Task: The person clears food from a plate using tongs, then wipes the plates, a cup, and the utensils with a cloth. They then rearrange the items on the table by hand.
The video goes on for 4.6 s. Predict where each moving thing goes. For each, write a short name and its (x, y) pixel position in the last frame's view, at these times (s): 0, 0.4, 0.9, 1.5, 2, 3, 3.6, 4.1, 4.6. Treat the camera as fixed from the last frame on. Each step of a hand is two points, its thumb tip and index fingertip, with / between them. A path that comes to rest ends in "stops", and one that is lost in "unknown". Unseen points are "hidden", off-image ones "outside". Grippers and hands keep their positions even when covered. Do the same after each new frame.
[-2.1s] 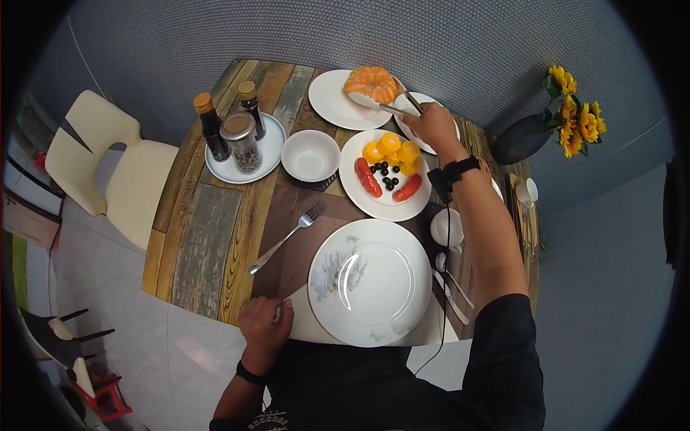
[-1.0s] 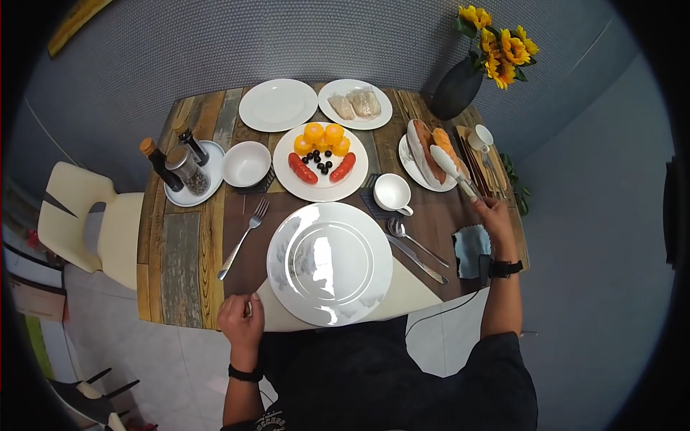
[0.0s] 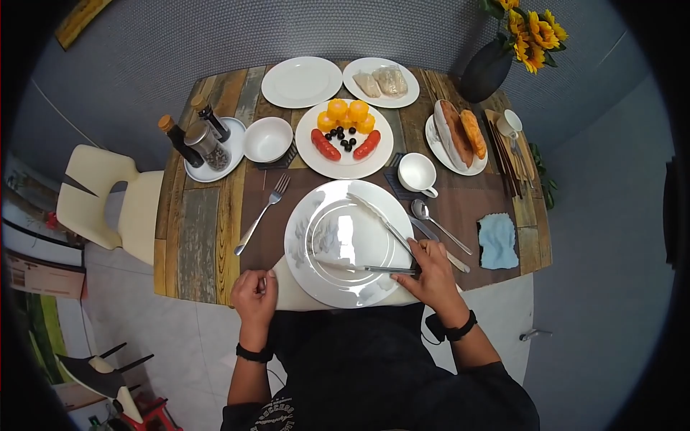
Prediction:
metal tongs with white tips: (377, 248) (390, 234) stops
plain white plate: (302, 82) (302, 82) (301, 83) (295, 82) (285, 59) (460, 280) (449, 282) (447, 262) (434, 268)
light blue cloth: (497, 240) (497, 240) (497, 240) (497, 240) (497, 236) (431, 311) (478, 264) (472, 286) (451, 273)
left hand: (268, 272)/(266, 281) (272, 218)/(262, 198) (268, 91)/(262, 98) (268, 83)/(269, 89) (253, 60)/(256, 55) (438, 278)/(445, 259) (434, 276)/(440, 263) (425, 256)/(432, 241) (411, 259)/(421, 246)
right hand: (396, 277)/(410, 241) (481, 257)/(498, 241) (488, 253)/(501, 240) (487, 255)/(500, 239) (487, 255)/(499, 243) (442, 333)/(435, 322) (480, 285)/(490, 264) (475, 302)/(479, 289) (454, 295)/(456, 274)

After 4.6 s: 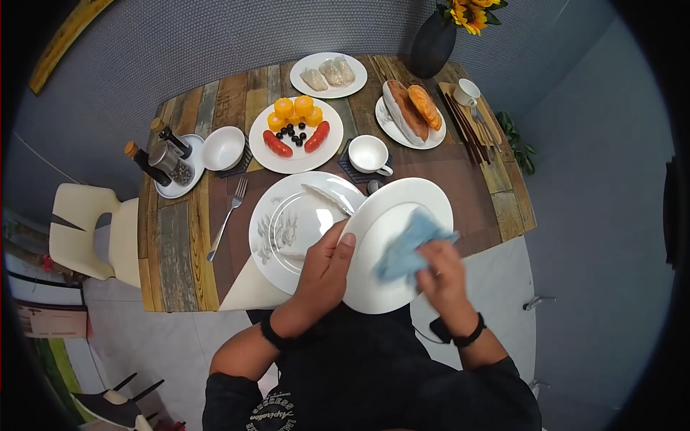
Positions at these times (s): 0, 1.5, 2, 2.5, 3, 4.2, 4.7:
plain white plate: (394, 245) (350, 245) (320, 233) (319, 235) (300, 249) (252, 88) (251, 91)
light blue cloth: (412, 247) (380, 205) (365, 242) (457, 186) stops
left hand: (353, 235)/(368, 222) (305, 250)/(319, 231) (246, 239)/(268, 224) (237, 237)/(262, 226) (197, 267)/(232, 242) (221, 271)/(221, 278) (222, 272)/(222, 278)
right hand: (420, 270)/(416, 247) (383, 242)/(378, 206) (388, 265)/(366, 245) (463, 202)/(473, 184) (367, 242)/(353, 235) (276, 80)/(275, 83) (273, 68)/(288, 73)

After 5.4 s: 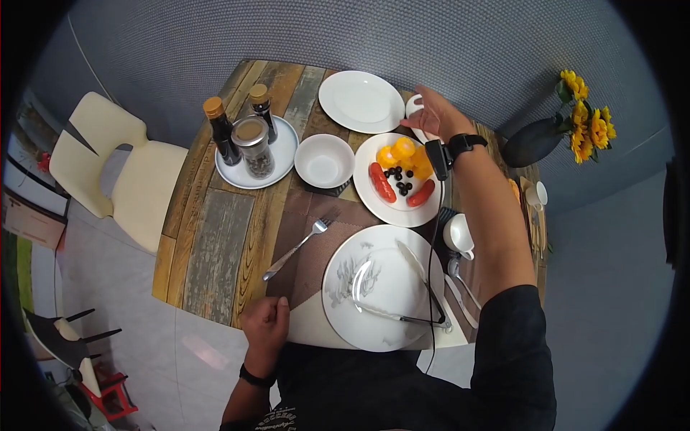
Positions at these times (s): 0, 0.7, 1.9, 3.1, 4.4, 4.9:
metal tongs with white tips: (403, 294) (403, 294) (520, 262) (532, 225) (410, 116) (500, 144)
round orange pastry: (514, 191) (514, 191) (514, 191) (524, 182) (389, 98) (392, 100)
right hand: (416, 86)/(418, 102) (495, 305)/(499, 290) (519, 299)/(538, 287) (541, 261)/(553, 254) (436, 144)/(441, 132) (517, 184)/(528, 175)

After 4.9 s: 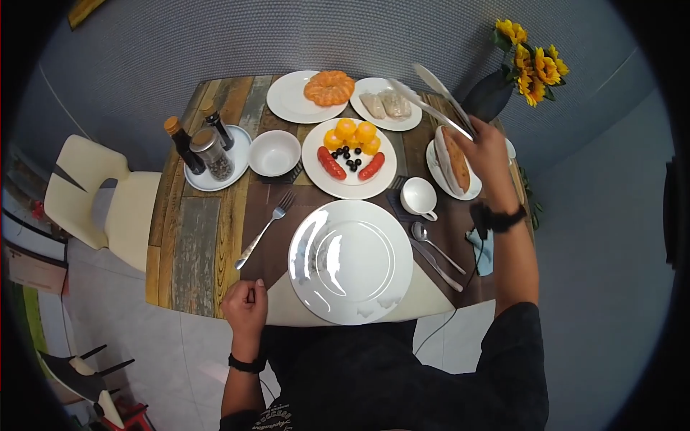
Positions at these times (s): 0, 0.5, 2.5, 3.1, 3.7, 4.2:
metal tongs with white tips: (440, 103) (471, 187) (316, 111) (369, 90) (360, 91) (429, 84)
long bread in paper liner: (454, 162) (454, 162) (290, 94) stops
right hand: (456, 132)/(468, 122) (482, 213)/(492, 211) (314, 127)/(331, 126) (380, 97)/(388, 110) (368, 100)/(380, 112) (449, 119)/(446, 120)

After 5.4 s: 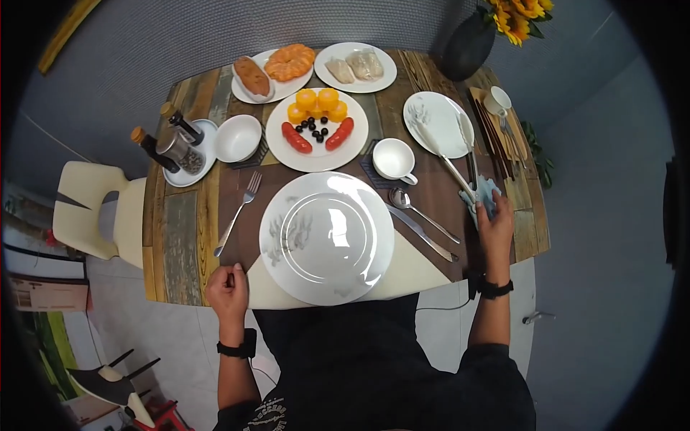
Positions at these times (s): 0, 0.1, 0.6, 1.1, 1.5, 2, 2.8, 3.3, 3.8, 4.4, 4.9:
metal tongs with white tips: (458, 162) (457, 163) (457, 164) (457, 164) (457, 164) (457, 164) (457, 164) (460, 162) (462, 152) (464, 138) (465, 145)
right hand: (480, 205)/(495, 191) (480, 219)/(493, 205) (480, 222)/(489, 209) (482, 222)/(490, 207) (481, 225)/(489, 211) (479, 224)/(486, 210) (483, 224)/(488, 211) (479, 211)/(490, 195) (473, 187)/(488, 175) (481, 174)/(490, 160) (482, 228)/(489, 216)

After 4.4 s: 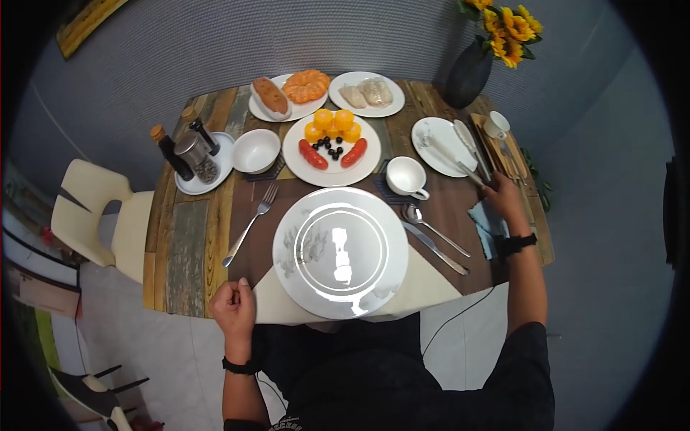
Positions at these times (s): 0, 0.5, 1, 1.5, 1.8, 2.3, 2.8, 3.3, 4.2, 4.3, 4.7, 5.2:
light blue cloth: (487, 228) (487, 228) (487, 228) (487, 228) (487, 228) (487, 228) (487, 228) (497, 228) (309, 344) (309, 339) (287, 367) (268, 353)
right hand: (486, 190)/(493, 177) (490, 240)/(496, 228) (495, 218)/(504, 206) (485, 194)/(493, 188) (485, 188)/(492, 179) (487, 196)/(495, 180) (489, 211)/(500, 201) (513, 210)/(511, 207) (324, 362)/(337, 351) (324, 365)/(334, 352) (307, 368)/(315, 354) (274, 341)/(270, 313)

